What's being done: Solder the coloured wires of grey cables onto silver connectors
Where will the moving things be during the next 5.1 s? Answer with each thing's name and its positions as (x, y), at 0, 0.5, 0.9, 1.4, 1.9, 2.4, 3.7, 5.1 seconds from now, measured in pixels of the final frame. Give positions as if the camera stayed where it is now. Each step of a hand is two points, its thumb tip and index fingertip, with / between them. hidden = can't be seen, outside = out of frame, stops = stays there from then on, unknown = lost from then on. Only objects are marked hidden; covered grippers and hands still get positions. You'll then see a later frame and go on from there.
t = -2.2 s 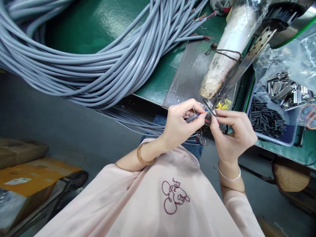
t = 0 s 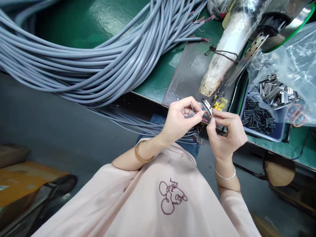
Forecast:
grey cable with coloured wires: (192, 116) (192, 114) (192, 113) (193, 114) (192, 114) (193, 113) (192, 113) (188, 137)
silver connector: (208, 109) (209, 107) (209, 106) (209, 106) (208, 107) (211, 106) (209, 104) (210, 129)
left hand: (205, 113)/(199, 115) (206, 111)/(201, 113) (208, 110)/(201, 112) (206, 112)/(200, 113) (206, 113)/(199, 115) (207, 111)/(201, 112) (202, 111)/(204, 117) (202, 143)/(203, 138)
right hand: (211, 119)/(212, 124) (212, 117)/(214, 121) (212, 117)/(214, 121) (211, 117)/(212, 121) (210, 119)/(212, 123) (211, 116)/(212, 118) (211, 113)/(212, 116) (212, 122)/(217, 126)

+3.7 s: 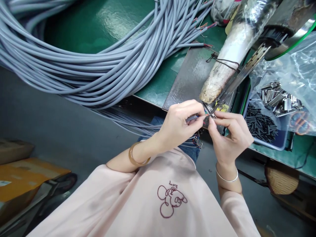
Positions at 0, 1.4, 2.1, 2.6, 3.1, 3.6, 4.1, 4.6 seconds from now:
grey cable with coloured wires: (193, 118) (187, 144) (180, 139) (191, 135) (194, 131) (192, 130) (191, 122) (192, 119)
silver connector: (209, 110) (210, 136) (204, 132) (203, 128) (207, 123) (207, 124) (208, 114) (209, 112)
left hand: (203, 117)/(204, 124) (201, 151)/(202, 146) (199, 129)/(193, 128) (205, 137)/(200, 135) (204, 132)/(198, 132) (204, 129)/(197, 130) (204, 119)/(199, 122) (204, 117)/(200, 120)
right hand: (212, 119)/(212, 123) (212, 128)/(217, 133) (227, 136)/(235, 136) (204, 136)/(206, 139) (219, 133)/(224, 137) (214, 131)/(217, 134) (210, 126)/(212, 130) (211, 123)/(213, 126)

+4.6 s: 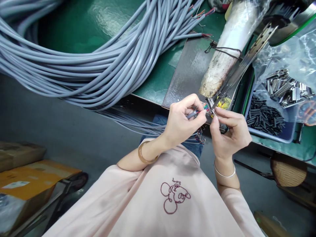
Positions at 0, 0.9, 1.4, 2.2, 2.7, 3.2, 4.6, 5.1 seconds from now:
grey cable with coloured wires: (193, 115) (191, 117) (193, 114) (193, 117) (194, 140) (197, 133) (200, 136) (200, 138)
silver connector: (211, 107) (211, 108) (211, 106) (210, 109) (216, 138) (213, 132) (214, 135) (219, 136)
small black sleeve: hidden hidden hidden hidden hidden (291, 109) (210, 128) (207, 128)
left hand: (206, 112)/(202, 116) (207, 115)/(202, 118) (209, 114)/(204, 118) (205, 118)/(203, 120) (202, 146)/(202, 139) (211, 132)/(207, 131) (207, 139)/(206, 134) (208, 142)/(206, 128)
right hand: (213, 118)/(215, 121) (212, 119)/(213, 122) (212, 117)/(213, 119) (214, 121)/(215, 122) (269, 117)/(274, 115) (283, 114)/(287, 110) (213, 128)/(217, 135) (218, 131)/(219, 123)

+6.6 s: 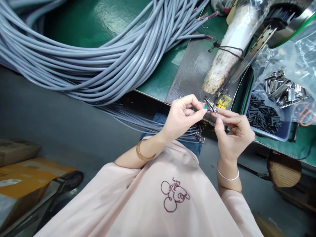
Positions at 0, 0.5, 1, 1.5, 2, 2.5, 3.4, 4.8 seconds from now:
right hand: (215, 119)/(219, 122) (215, 116)/(218, 117) (216, 113)/(216, 112) (215, 113)/(215, 116) (214, 113)/(216, 116) (216, 116)/(216, 118) (246, 126)/(262, 121) (215, 114)/(218, 115)

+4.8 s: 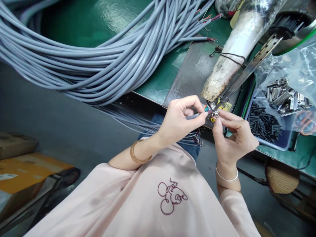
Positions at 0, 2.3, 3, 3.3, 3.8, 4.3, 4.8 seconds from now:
grey cable with coloured wires: hidden hidden (119, 79) (55, 62) (205, 148) (179, 126) (177, 133)
silver connector: hidden hidden hidden hidden (289, 106) (259, 135) (267, 140)
left hand: (208, 114)/(200, 117) (162, 82)/(152, 34) (126, 84)/(124, 65) (88, 73)/(65, 54) (215, 170)/(226, 162) (189, 124)/(192, 123) (189, 135)/(188, 134)
right hand: (214, 121)/(217, 122) (240, 138)/(247, 139) (275, 125)/(280, 127) (287, 98)/(292, 97) (289, 104)/(299, 107) (256, 135)/(270, 139) (288, 139)/(293, 152)

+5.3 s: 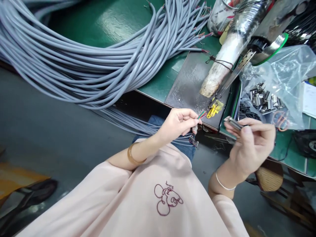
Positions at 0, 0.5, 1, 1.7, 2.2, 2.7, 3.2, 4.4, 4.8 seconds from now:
grey cable with coloured wires: (192, 123) (195, 126) (199, 129) (195, 126) (194, 125) (186, 125) (165, 122) (193, 115) (194, 113)
silver connector: (235, 124) (217, 116) (208, 118) (218, 120) (212, 124) (229, 122) (221, 118) (210, 111) (211, 110)
left hand: (201, 122)/(200, 124) (204, 128)/(201, 128) (207, 132)/(203, 132) (202, 126)/(198, 125) (202, 123)/(197, 122) (192, 122)/(185, 122) (167, 117)/(166, 119) (203, 114)/(195, 115) (204, 112)/(197, 114)
right hand: (241, 125)/(250, 131) (219, 123)/(219, 124) (211, 126)/(211, 125) (219, 128)/(222, 128) (211, 132)/(217, 132) (232, 128)/(239, 132) (217, 126)/(225, 124) (212, 118)/(213, 124) (212, 117)/(214, 121)

